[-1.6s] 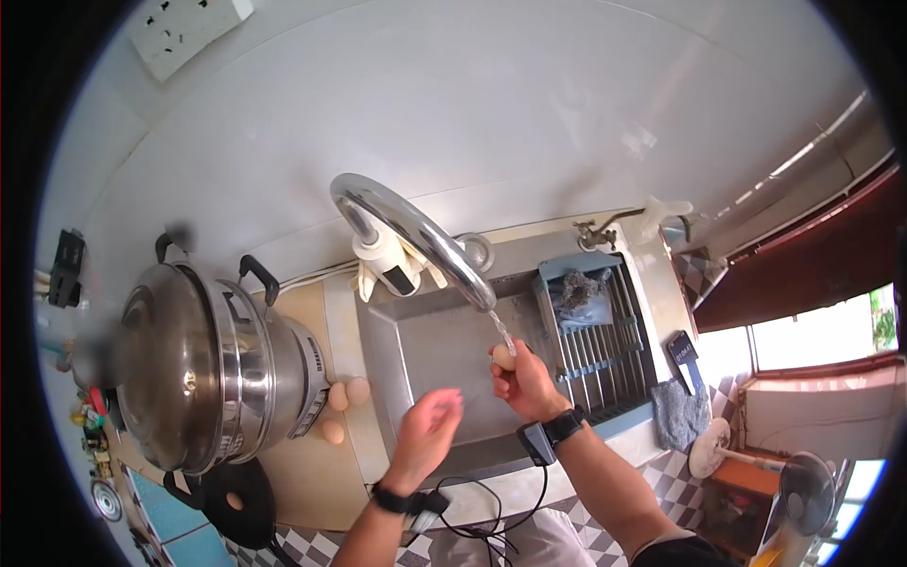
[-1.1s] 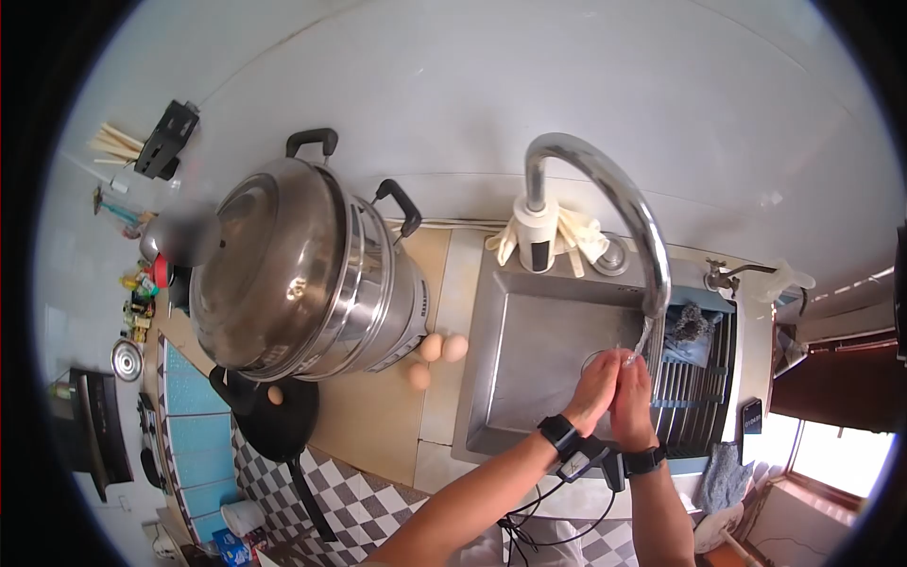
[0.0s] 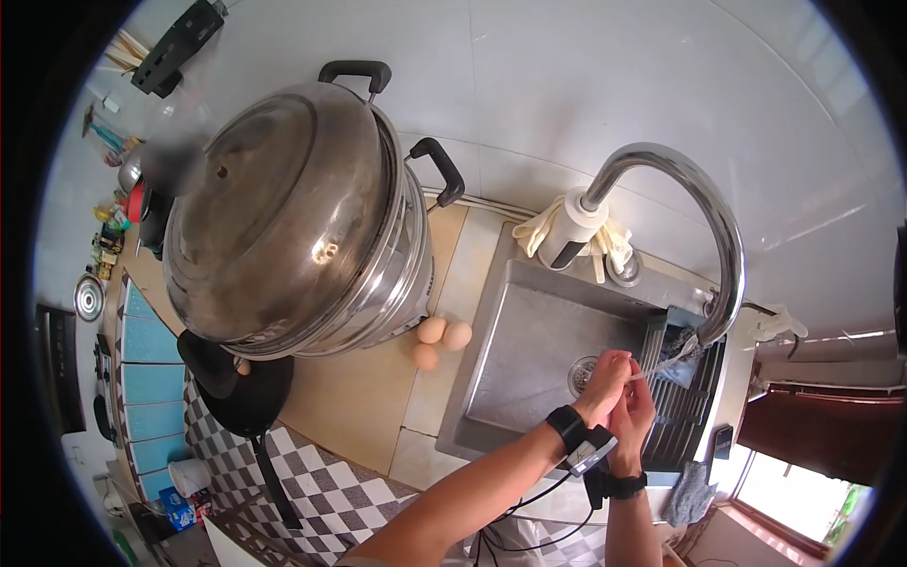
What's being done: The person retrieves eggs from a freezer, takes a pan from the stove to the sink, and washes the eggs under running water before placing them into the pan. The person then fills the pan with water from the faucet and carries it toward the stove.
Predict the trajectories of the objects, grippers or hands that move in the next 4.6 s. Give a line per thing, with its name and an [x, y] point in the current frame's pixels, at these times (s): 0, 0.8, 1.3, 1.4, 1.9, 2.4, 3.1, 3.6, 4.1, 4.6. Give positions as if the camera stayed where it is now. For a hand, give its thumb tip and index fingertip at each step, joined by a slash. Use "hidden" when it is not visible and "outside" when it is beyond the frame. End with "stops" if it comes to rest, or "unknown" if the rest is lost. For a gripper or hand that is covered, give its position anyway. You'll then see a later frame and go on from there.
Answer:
brown egg: hidden hidden [505, 408] [483, 417] [271, 392] [263, 389] hidden hidden [238, 352] [238, 352]
pale brown egg: [456, 335] [456, 335] [456, 335] [456, 335] [458, 334] [483, 368] [532, 390] [599, 391] [612, 377] [611, 375]
left hand: [627, 358]/[629, 357] [636, 362]/[642, 362] [509, 413]/[514, 397] [488, 425]/[490, 404] [263, 403]/[258, 384] [249, 385]/[251, 375] [275, 389]/[273, 380] [274, 383]/[272, 372] [331, 409]/[330, 384] [618, 369]/[623, 373]
right hand: [616, 386]/[628, 364] [643, 375]/[631, 366] [524, 381]/[527, 366] [502, 370]/[507, 349] [453, 352]/[459, 320] [486, 354]/[467, 359] [536, 390]/[533, 376] [608, 385]/[597, 373] [626, 369]/[614, 367] [613, 382]/[620, 360]

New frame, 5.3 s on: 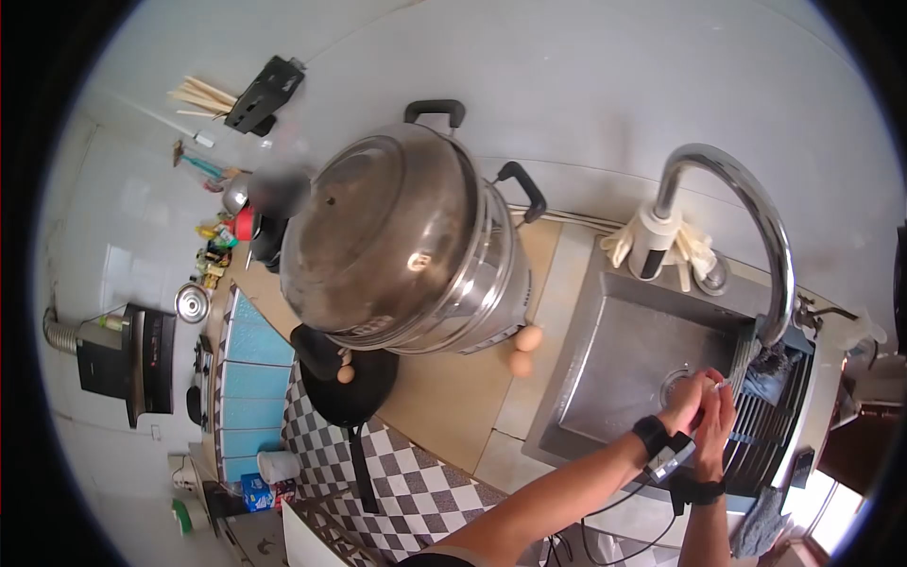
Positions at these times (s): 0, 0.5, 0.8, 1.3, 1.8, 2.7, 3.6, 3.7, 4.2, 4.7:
pale brown egg: [713, 386] hidden hidden hidden hidden hidden hidden hidden hidden [367, 363]
brown egg: [520, 363] [520, 363] [520, 363] [520, 363] [520, 363] [520, 363] [517, 370] [518, 370] [645, 405] [693, 387]
left hand: [704, 370]/[718, 377] [704, 369]/[715, 382] [711, 372]/[723, 383] [703, 364]/[716, 375] [704, 379]/[715, 381] [595, 409]/[598, 397] [375, 395]/[370, 384] [376, 396]/[373, 386] [368, 389]/[365, 374] [614, 429]/[623, 411]
right hand: [715, 393]/[706, 379] [705, 393]/[700, 381] [720, 389]/[711, 380] [705, 394]/[706, 371] [698, 396]/[707, 373] [641, 421]/[639, 413] [504, 380]/[517, 360] [506, 380]/[518, 361] [648, 403]/[641, 389] [706, 382]/[692, 375]

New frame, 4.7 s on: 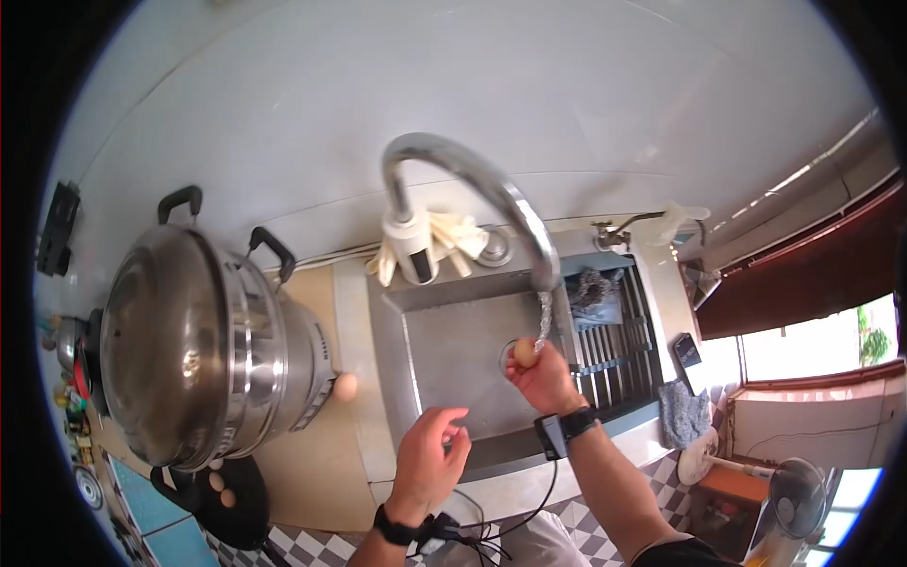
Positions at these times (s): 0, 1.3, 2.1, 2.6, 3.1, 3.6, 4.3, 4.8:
brown egg: [526, 352] [546, 355] [536, 352] hidden hidden hidden [453, 429] [228, 504]
brown egg: [346, 386] [346, 386] [346, 386] [346, 386] [346, 386] [346, 386] [346, 386] [388, 387]
left hand: [461, 432]/[459, 412] [534, 341]/[547, 336] [523, 339]/[538, 339] [523, 342]/[536, 341] [525, 335]/[539, 337] [517, 339]/[532, 341] [455, 439]/[441, 418] [236, 504]/[225, 493]
right hand: [534, 342]/[517, 343] [549, 339]/[538, 346] [530, 358]/[529, 342] [532, 351]/[525, 340] [538, 337]/[525, 337] [536, 353]/[530, 340] [470, 412]/[469, 402] [343, 418]/[348, 384]

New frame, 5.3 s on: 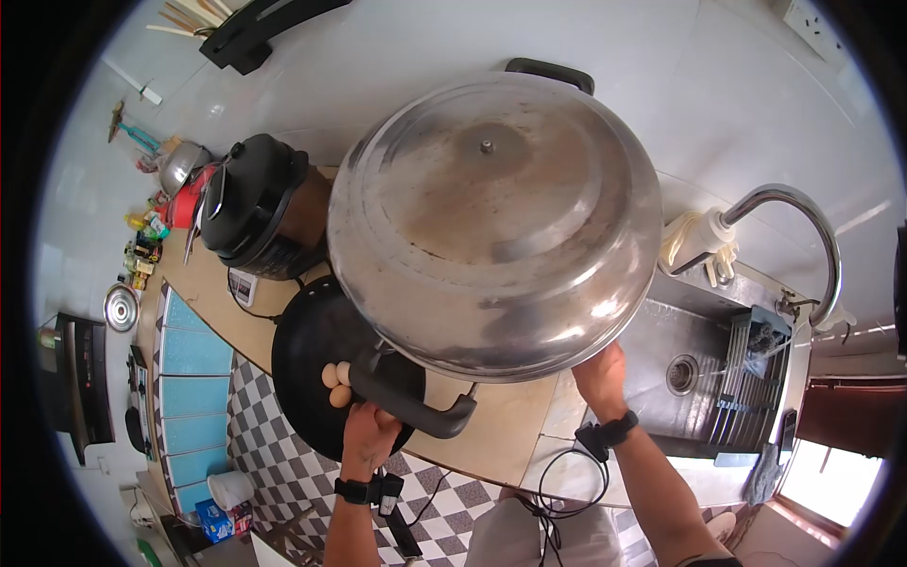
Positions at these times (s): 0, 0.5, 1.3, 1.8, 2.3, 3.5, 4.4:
brown egg: [384, 415] hidden hidden hidden hidden hidden [378, 391]
brown egg: [657, 367] [692, 381] [725, 364] hidden hidden hidden [636, 425]
left hand: [398, 418]/[390, 401] [394, 419]/[384, 398] [720, 366]/[720, 369] [722, 348]/[730, 351] [720, 360]/[726, 365] [715, 355]/[724, 361] [648, 428]/[637, 410]
right hand: [567, 346]/[584, 326] [704, 378]/[695, 368] [736, 357]/[719, 357] [738, 369]/[737, 354] [727, 377]/[723, 365] [727, 378]/[729, 367] [691, 426]/[688, 417]

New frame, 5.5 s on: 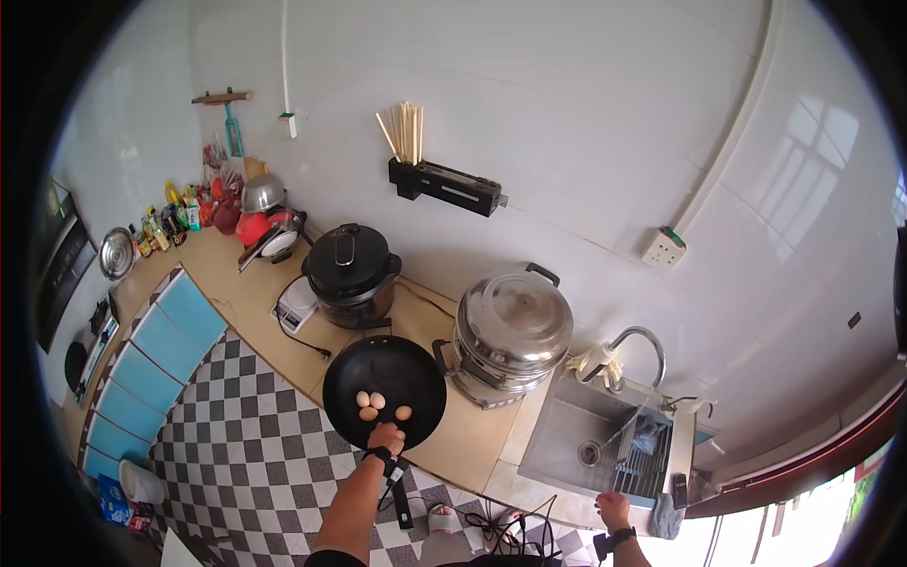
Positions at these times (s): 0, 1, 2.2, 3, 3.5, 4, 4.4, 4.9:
black frying pan: [384, 394] [384, 394] [374, 396] [373, 400] [388, 472] [505, 524] [594, 485] [616, 444]
brown egg: [398, 434] [397, 418] [390, 418] [388, 420] hidden hidden hidden hidden
left hand: [398, 438]/[395, 435] [321, 549]/[318, 548] [266, 538]/[269, 548] [251, 541]/[248, 539] [267, 542]/[267, 544] [304, 495]/[301, 504] [333, 520]/[334, 523] [360, 534]/[360, 535]
right hand: [599, 499]/[597, 499] [508, 495]/[507, 488] [390, 519]/[417, 512] [392, 490]/[400, 491] outside outside outside [603, 526]/[606, 529]

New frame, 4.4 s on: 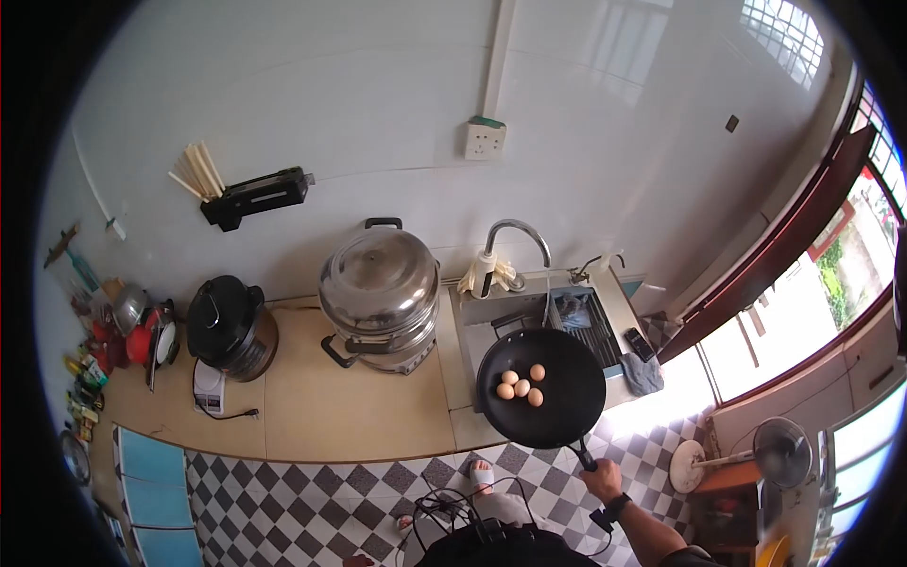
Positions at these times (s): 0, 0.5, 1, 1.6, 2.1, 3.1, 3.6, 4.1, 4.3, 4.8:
black frying pan: [541, 387] [542, 337] [539, 345] [539, 342] [540, 342] [542, 343] [536, 348] stops
left hand: [366, 552]/[369, 555] [393, 549]/[395, 551] [377, 536]/[383, 538] [377, 540]/[382, 540] [381, 540]/[385, 541] [382, 532]/[381, 544] [377, 531]/[373, 534] [385, 539]/[378, 543] [381, 539]/[376, 541] [384, 540]/[386, 542]
right hand: [583, 474]/[589, 474] [582, 415]/[588, 417] [576, 422]/[582, 426] [574, 418]/[578, 424] [569, 418]/[573, 423] [579, 420]/[585, 426] [577, 424]/[585, 427] [575, 419]/[581, 424] stops

